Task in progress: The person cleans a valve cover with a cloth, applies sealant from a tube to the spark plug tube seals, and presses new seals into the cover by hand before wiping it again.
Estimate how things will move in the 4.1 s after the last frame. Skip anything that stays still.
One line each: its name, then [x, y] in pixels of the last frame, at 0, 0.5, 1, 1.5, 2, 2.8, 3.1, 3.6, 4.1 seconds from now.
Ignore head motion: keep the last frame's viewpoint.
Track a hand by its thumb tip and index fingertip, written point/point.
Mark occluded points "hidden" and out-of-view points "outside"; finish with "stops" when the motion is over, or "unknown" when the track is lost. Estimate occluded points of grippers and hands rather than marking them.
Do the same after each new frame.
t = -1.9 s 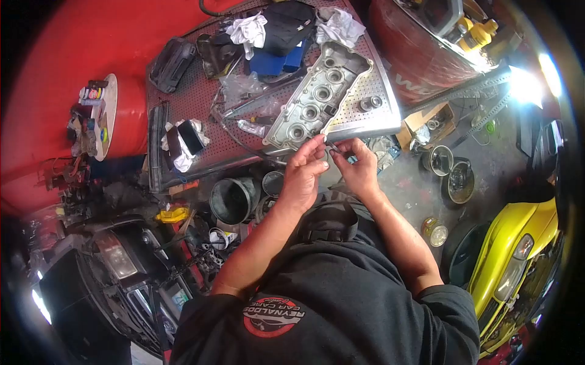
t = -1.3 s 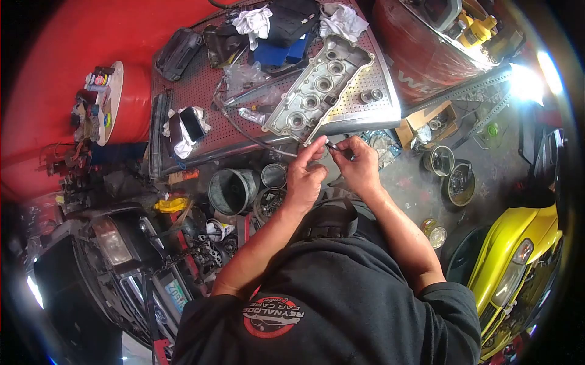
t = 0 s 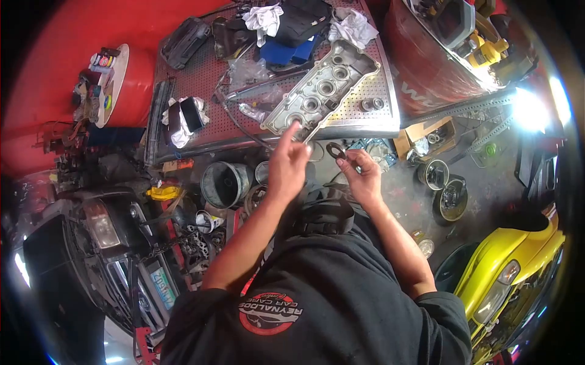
black rubber ring seal: [335, 151] [338, 151] [344, 152] [338, 150] [350, 135] [336, 147] stops
left hand: [307, 150]/[295, 125] [331, 172]/[327, 142] [338, 174]/[335, 142] [331, 153]/[343, 120] [333, 157]/[313, 117] [325, 169]/[326, 137] [326, 171]/[325, 138] [330, 174]/[326, 139] [334, 177]/[331, 147]
right hand: [339, 162]/[344, 155] [344, 160]/[347, 153] [347, 160]/[351, 154] [344, 160]/[346, 149] [352, 147]/[358, 136] [342, 156]/[343, 147] [341, 156]/[342, 148] [337, 154]/[340, 145] [336, 155]/[338, 147]

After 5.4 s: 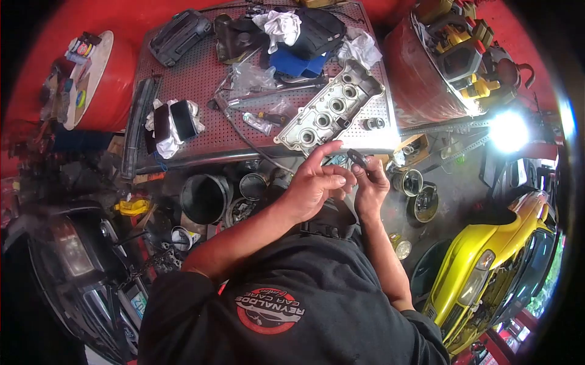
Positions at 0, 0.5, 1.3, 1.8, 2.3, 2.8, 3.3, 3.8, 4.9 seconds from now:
black rubber ring seal: [357, 159] [337, 157] [326, 153] [350, 152] [373, 150] [390, 143] [394, 142] [390, 148] [385, 153]
left hand: [341, 180]/[341, 146] [319, 178]/[324, 147] [318, 182]/[317, 142] [348, 181]/[345, 142] [366, 162]/[373, 135] [383, 142]/[375, 117] [383, 156]/[368, 118] [395, 175]/[384, 145] [396, 187]/[380, 148]
right hand: [353, 168]/[360, 163] [335, 168]/[340, 162] [325, 160]/[331, 156] [349, 159]/[355, 153] [374, 158]/[377, 153] [388, 157]/[394, 137] [396, 148]/[395, 143] [391, 155]/[391, 150] [382, 162]/[389, 161]

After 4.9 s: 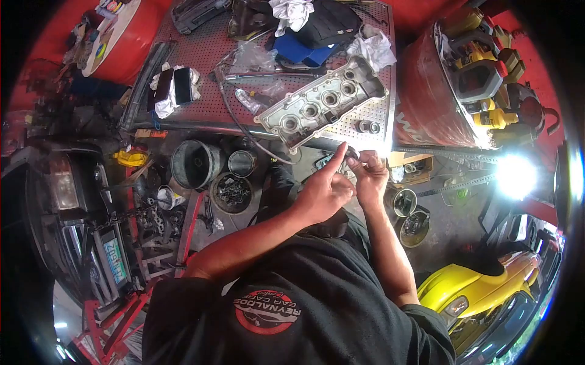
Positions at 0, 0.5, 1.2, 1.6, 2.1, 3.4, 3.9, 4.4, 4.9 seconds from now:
black rubber ring seal: [353, 153] [353, 155] [344, 154] [339, 151] [345, 158] [331, 98] stops
left hand: [349, 191]/[341, 144] [344, 193]/[344, 147] [328, 166]/[320, 135] [336, 176]/[327, 144] [332, 187]/[338, 150] [320, 89]/[316, 61] [327, 95]/[320, 68] [330, 94]/[318, 68] [329, 100]/[323, 67]
right hand: [347, 162]/[356, 163] [349, 163]/[356, 161] [344, 162]/[352, 158] [341, 159]/[348, 156] [339, 162]/[346, 157] [333, 100]/[339, 101] [337, 99]/[340, 103] [338, 100]/[357, 94] [337, 103]/[355, 94]

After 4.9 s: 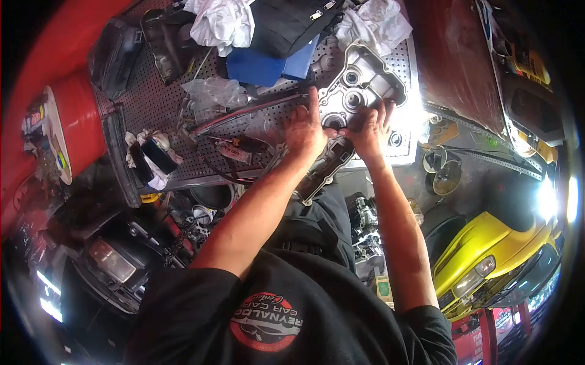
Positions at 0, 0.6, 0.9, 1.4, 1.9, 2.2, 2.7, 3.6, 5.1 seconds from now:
left hand: [332, 133]/[310, 89] [331, 133]/[312, 92] [331, 132]/[313, 91] [328, 128]/[293, 85] [326, 128]/[297, 85] [325, 127]/[292, 84] [327, 127]/[300, 86] [325, 130]/[301, 86] [330, 121]/[303, 85]
right hand: [344, 130]/[366, 110] [343, 130]/[367, 109] [345, 130]/[366, 109] [340, 135]/[364, 109] [339, 132]/[364, 106] [361, 133]/[397, 126] [344, 132]/[382, 132] [334, 135]/[380, 133] [340, 117]/[376, 126]

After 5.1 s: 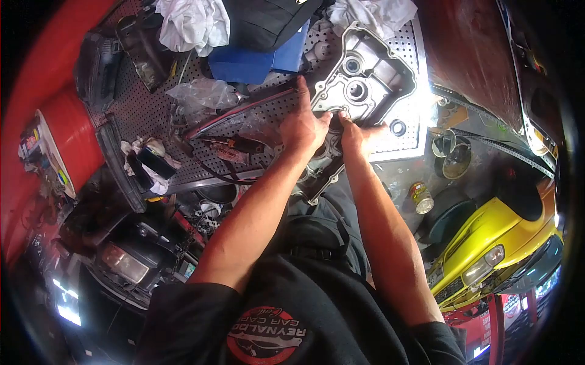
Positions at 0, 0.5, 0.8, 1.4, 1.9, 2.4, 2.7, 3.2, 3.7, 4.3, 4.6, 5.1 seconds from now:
left hand: [329, 117]/[296, 79] [337, 129]/[309, 82] [337, 130]/[315, 83] [337, 131]/[318, 84] [326, 122]/[304, 76] [329, 120]/[306, 75] [330, 119]/[303, 73] [326, 120]/[286, 85] [342, 116]/[299, 76] [346, 116]/[299, 76] [327, 119]/[286, 79] [328, 129]/[293, 86]
right hand: [341, 112]/[382, 119] [356, 131]/[379, 120] [344, 125]/[379, 118] [344, 124]/[382, 121] [334, 127]/[387, 126] [331, 124]/[386, 130] [333, 126]/[386, 128] [354, 126]/[384, 126] [349, 121]/[378, 127] [348, 116]/[379, 127] [345, 130]/[379, 124] [342, 133]/[381, 127]

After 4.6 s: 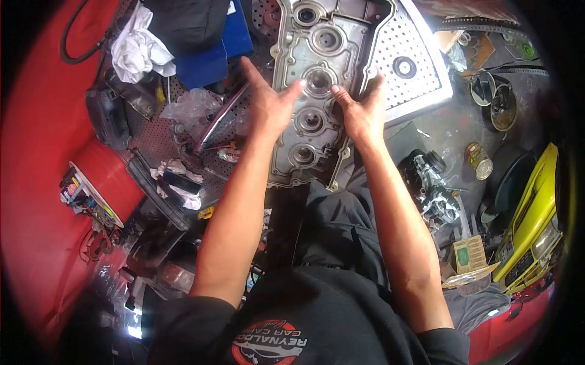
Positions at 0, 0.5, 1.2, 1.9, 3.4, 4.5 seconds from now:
left hand: [303, 84]/[239, 61] [310, 95]/[248, 64] [308, 89]/[249, 60] [307, 83]/[254, 63] [316, 98]/[257, 53] [307, 77]/[254, 53]

